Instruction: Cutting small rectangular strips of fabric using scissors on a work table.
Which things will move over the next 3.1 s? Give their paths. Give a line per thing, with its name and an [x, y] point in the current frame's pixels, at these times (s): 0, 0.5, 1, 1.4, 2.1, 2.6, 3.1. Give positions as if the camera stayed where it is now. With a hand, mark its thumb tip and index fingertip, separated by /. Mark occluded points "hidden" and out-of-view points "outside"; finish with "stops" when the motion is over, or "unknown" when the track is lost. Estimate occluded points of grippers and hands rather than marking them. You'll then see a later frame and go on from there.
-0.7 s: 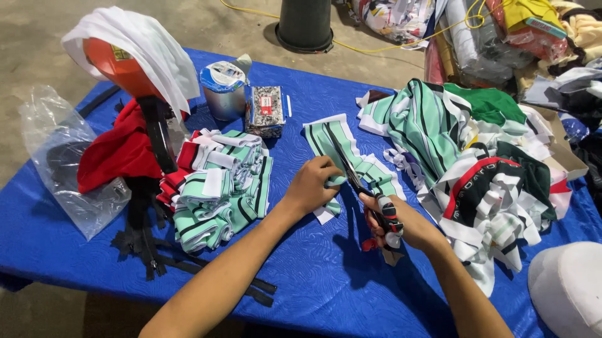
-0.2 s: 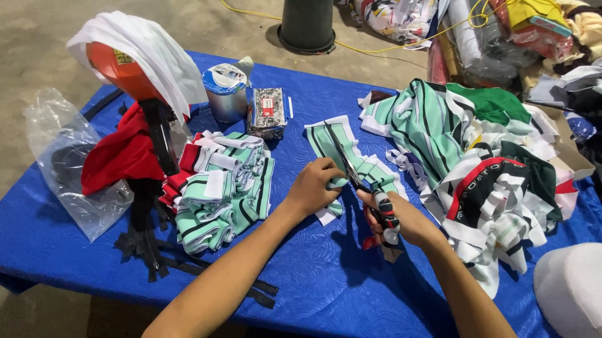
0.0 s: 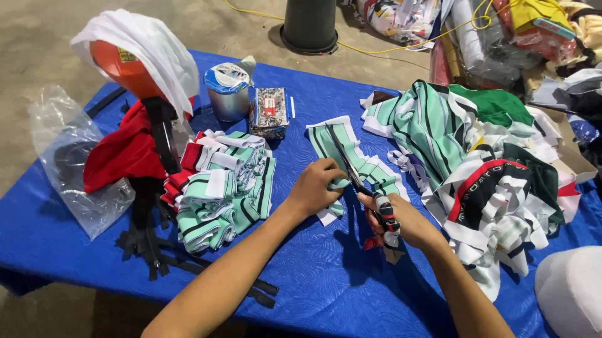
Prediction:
left hand: [342, 187]/[345, 180] [339, 168]/[337, 168] [345, 175]/[320, 148] [328, 160]/[330, 152] [332, 148]/[332, 147] [330, 151]/[331, 144] [329, 157]/[323, 132]
right hand: [356, 197]/[375, 229] [357, 191]/[374, 223] [359, 192]/[375, 223] [359, 194]/[374, 225] [366, 194]/[381, 225] [373, 194]/[385, 228] [379, 198]/[391, 232]

